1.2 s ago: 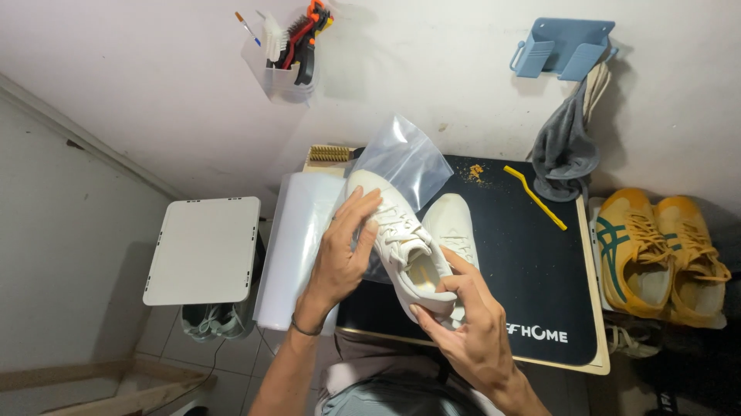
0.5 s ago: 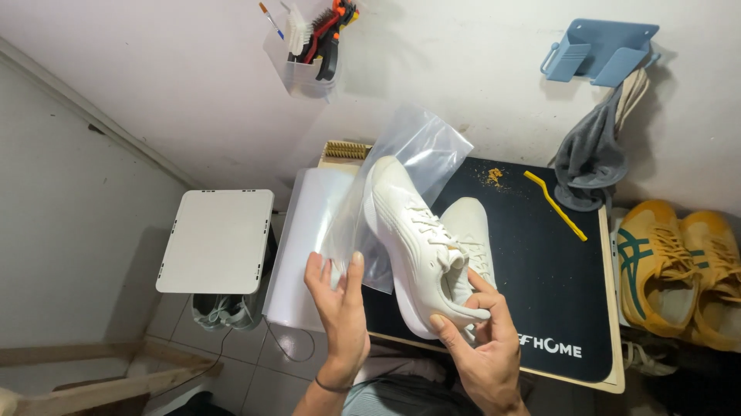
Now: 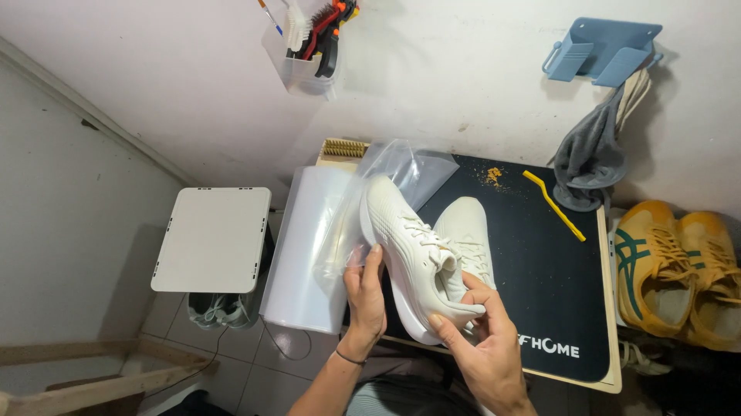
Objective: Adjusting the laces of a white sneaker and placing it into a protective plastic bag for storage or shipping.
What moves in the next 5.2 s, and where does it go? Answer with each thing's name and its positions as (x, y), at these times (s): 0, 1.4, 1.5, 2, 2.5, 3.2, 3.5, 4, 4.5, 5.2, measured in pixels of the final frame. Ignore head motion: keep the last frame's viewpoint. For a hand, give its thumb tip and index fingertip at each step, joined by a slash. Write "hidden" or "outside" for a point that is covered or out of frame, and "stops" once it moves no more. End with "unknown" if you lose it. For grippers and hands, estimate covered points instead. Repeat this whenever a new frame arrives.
white sneaker: (417, 257) (418, 206) (414, 203) (423, 206) (398, 200) (399, 201) (392, 201) (383, 190) (376, 173) (391, 202)
clear plastic bag: (373, 202) (372, 217) (368, 218) (374, 216) (380, 201) (387, 210) (395, 216) (373, 224) (378, 221) (393, 220)
left hand: (376, 246)/(384, 238) (364, 290)/(365, 307) (368, 298)/(370, 313) (334, 264)/(297, 279) (418, 252)/(409, 210) (428, 313)/(434, 296) (441, 331)/(435, 324) (428, 263)/(430, 221) (462, 217)/(436, 223) (473, 267)/(472, 257)
right hand: (434, 320)/(457, 313) (416, 276)/(444, 272) (413, 267)/(442, 265) (411, 273)/(440, 272) (402, 283)/(413, 281) (393, 297)/(429, 294) (395, 300)/(419, 287) (409, 287)/(400, 277) (422, 288)/(398, 285) (405, 285)/(398, 261)

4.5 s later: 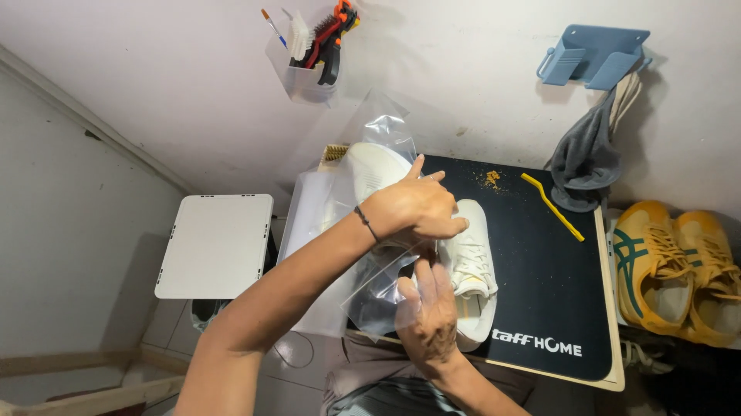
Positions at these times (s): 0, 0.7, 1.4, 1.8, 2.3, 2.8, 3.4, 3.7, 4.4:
white sneaker: (380, 179) (395, 207) (418, 191) (404, 195) (415, 182) (410, 203) (410, 215) stops
white sneaker: (472, 272) (472, 272) (472, 272) (472, 272) (472, 272) (472, 272) (472, 272) (456, 278) hidden
clear plastic bag: (382, 225) (397, 224) (410, 240) (392, 242) (390, 237) (386, 245) (388, 251) (388, 251) (390, 275)
left hand: (465, 220)/(438, 227) (476, 269)/(476, 259) (336, 247)/(358, 257) (327, 257)/(335, 285) (326, 246)/(341, 266) (326, 245)/(334, 264) (344, 305)/(322, 270) (372, 343)/(341, 311) (339, 334)/(333, 336)
right hand: (428, 290)/(404, 287) (411, 288)/(403, 264) (421, 253)/(436, 251) (407, 256)/(418, 249) (406, 233)/(419, 241) (384, 250)/(401, 242) (446, 334)/(466, 310) (439, 335)/(464, 323) unknown

